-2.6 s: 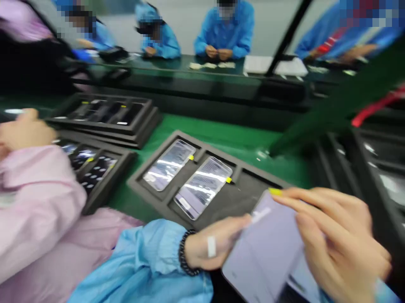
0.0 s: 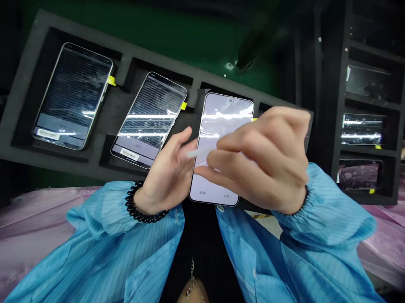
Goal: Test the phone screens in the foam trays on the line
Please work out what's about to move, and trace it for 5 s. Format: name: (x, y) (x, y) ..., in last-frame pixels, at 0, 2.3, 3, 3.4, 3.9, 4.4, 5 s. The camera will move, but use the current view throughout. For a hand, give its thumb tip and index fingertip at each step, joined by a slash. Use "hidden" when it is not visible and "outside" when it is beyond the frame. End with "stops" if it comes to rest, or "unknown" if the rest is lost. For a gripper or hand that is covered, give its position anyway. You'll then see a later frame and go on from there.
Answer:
left hand: (193, 129)/(211, 125) (205, 205)/(236, 160) (196, 224)/(209, 176) (195, 222)/(208, 174) (194, 226)/(209, 175) (195, 231)/(217, 177) (195, 233)/(218, 177)
right hand: (205, 155)/(203, 156) (316, 224)/(277, 196) (283, 209)/(263, 182) (281, 212)/(266, 182) (278, 208)/(260, 185) (273, 207)/(275, 182) (273, 206)/(287, 182)

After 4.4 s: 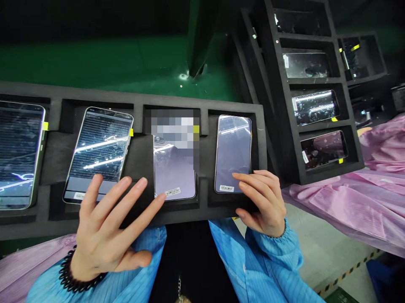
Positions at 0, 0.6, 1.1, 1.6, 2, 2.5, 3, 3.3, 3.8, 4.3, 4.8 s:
left hand: (154, 263)/(165, 199) (154, 265)/(164, 200) (154, 262)/(163, 197) (139, 235)/(156, 173) (147, 185)/(170, 148) (163, 174)/(180, 138) (154, 174)/(172, 135) (183, 202)/(202, 172) (194, 167)/(194, 147) (193, 162)/(191, 139) (193, 161)/(189, 138)
right hand: (238, 208)/(232, 184) (239, 207)/(239, 182) (238, 204)/(240, 180) (260, 185)/(240, 171) (252, 193)/(230, 186) (254, 191)/(233, 177) (253, 158)/(248, 137) (257, 169)/(252, 163) (256, 154)/(245, 137) (261, 142)/(243, 135) (261, 142)/(240, 137)

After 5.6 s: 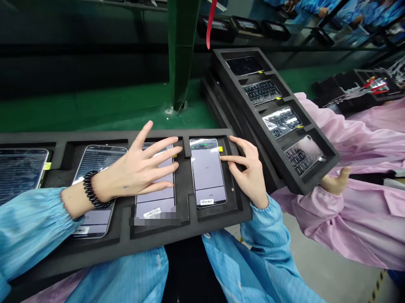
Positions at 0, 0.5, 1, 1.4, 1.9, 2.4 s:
right hand: (232, 161)/(219, 159) (234, 165)/(219, 163) (228, 177)/(221, 162) (220, 179)/(218, 156) (232, 174)/(221, 163) (226, 175)/(218, 163)

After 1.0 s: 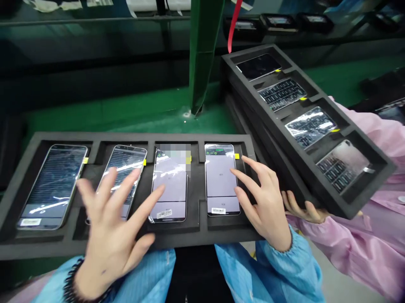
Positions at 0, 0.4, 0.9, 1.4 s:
right hand: (243, 188)/(236, 172) (234, 190)/(233, 165) (247, 186)/(237, 172) (241, 186)/(233, 172)

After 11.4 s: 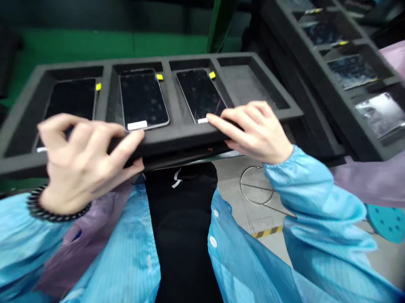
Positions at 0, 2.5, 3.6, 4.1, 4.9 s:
black foam four-slot tray: (158, 108) (154, 116) stops
left hand: (141, 154)/(134, 127) (139, 143)/(164, 124) (210, 132)/(207, 127) (203, 125)/(203, 114) (173, 113)/(191, 92)
right hand: (226, 129)/(205, 112) (260, 104)/(256, 94) (262, 121)/(249, 113) (260, 116)/(246, 110) (254, 116)/(244, 101)

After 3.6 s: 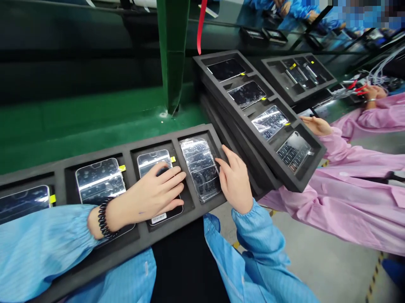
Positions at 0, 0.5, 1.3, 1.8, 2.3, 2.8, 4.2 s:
left hand: (183, 197)/(180, 186) (176, 191)/(174, 174) (146, 198)/(158, 172) (147, 219)/(160, 200) (139, 188)/(145, 159) (143, 192)/(151, 167) (168, 167)/(170, 163)
right hand: (223, 168)/(213, 160) (221, 162)/(210, 158) (216, 170)/(205, 159) (211, 177)/(200, 176) (212, 160)/(202, 143) (206, 163)/(195, 150) (213, 148)/(206, 149)

